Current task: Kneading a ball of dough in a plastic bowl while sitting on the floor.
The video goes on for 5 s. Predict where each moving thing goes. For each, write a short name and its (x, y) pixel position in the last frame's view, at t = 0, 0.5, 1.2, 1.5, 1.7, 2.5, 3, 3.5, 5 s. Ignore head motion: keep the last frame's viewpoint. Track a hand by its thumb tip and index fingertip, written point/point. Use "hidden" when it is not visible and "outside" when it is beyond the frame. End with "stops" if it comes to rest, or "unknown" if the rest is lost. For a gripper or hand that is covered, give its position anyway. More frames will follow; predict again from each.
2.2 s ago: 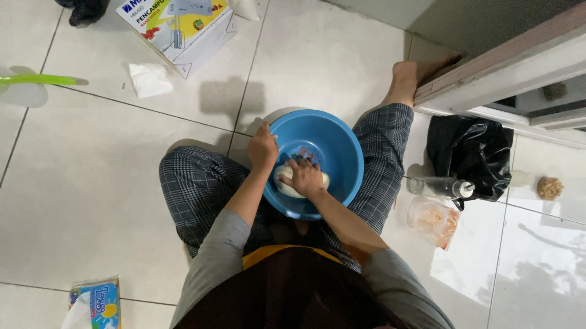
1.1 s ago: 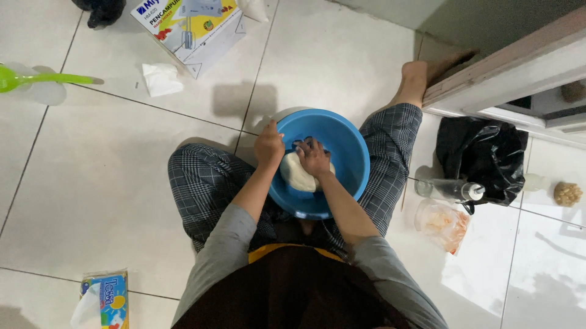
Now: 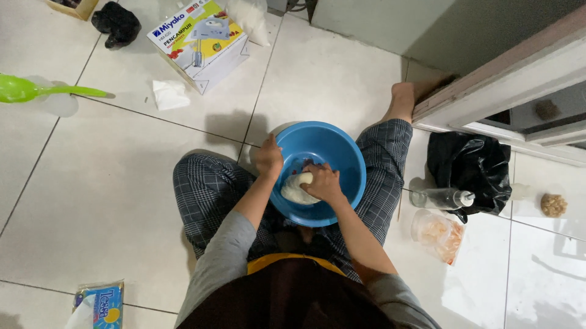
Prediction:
ball of white dough: (301, 188) (299, 183) (302, 158) (302, 166) (304, 171) (306, 190) (303, 174) (305, 164) (309, 172)
right hand: (304, 185)/(305, 172) (276, 184)/(282, 174) (297, 134)/(299, 138) (300, 139)/(301, 144) (301, 144)/(302, 147) (288, 195)/(297, 181) (288, 161)/(291, 158) (299, 135)/(298, 138) (286, 176)/(292, 162)

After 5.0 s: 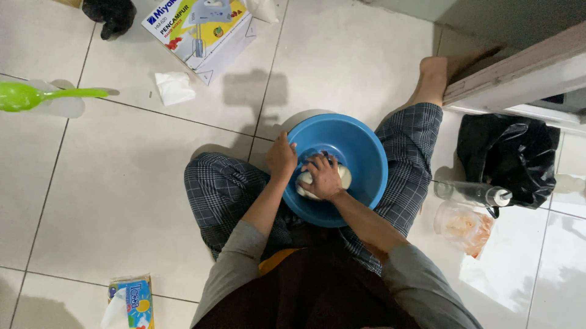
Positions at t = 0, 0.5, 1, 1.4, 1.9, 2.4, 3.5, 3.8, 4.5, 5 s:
ball of white dough: (323, 179) (320, 168) (323, 179) (324, 193) (344, 187) (334, 189) (326, 173) (328, 167) (330, 180) (323, 186)
right hand: (299, 184)/(305, 169) (305, 143)/(312, 139) (304, 163)/(308, 162) (324, 199)/(328, 179) (326, 178)/(325, 179) (337, 186)/(341, 168) (304, 159)/(309, 155) (312, 140)/(314, 143) (317, 158)/(327, 153) (328, 206)/(330, 177)

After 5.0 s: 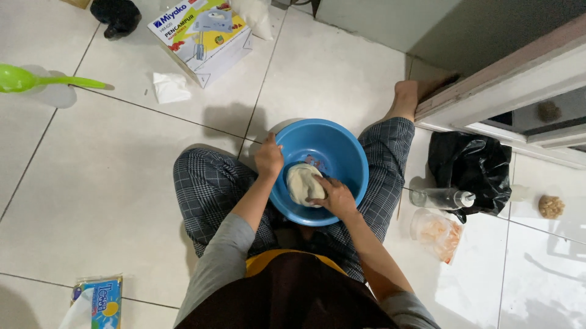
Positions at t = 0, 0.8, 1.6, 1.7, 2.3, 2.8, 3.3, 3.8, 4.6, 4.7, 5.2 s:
ball of white dough: (307, 185) (299, 178) (301, 162) (301, 165) (301, 177) (307, 190) (292, 186) (294, 183) (295, 172) (295, 172) (298, 181)
right hand: (311, 205)/(314, 176) (281, 169)/(282, 160) (301, 134)/(297, 140) (302, 136)/(298, 142) (304, 151)/(303, 150) (311, 190)/(324, 174) (279, 197)/(285, 188) (274, 173)/(277, 161) (294, 143)/(298, 149) (296, 143)/(298, 146) (286, 175)/(296, 156)

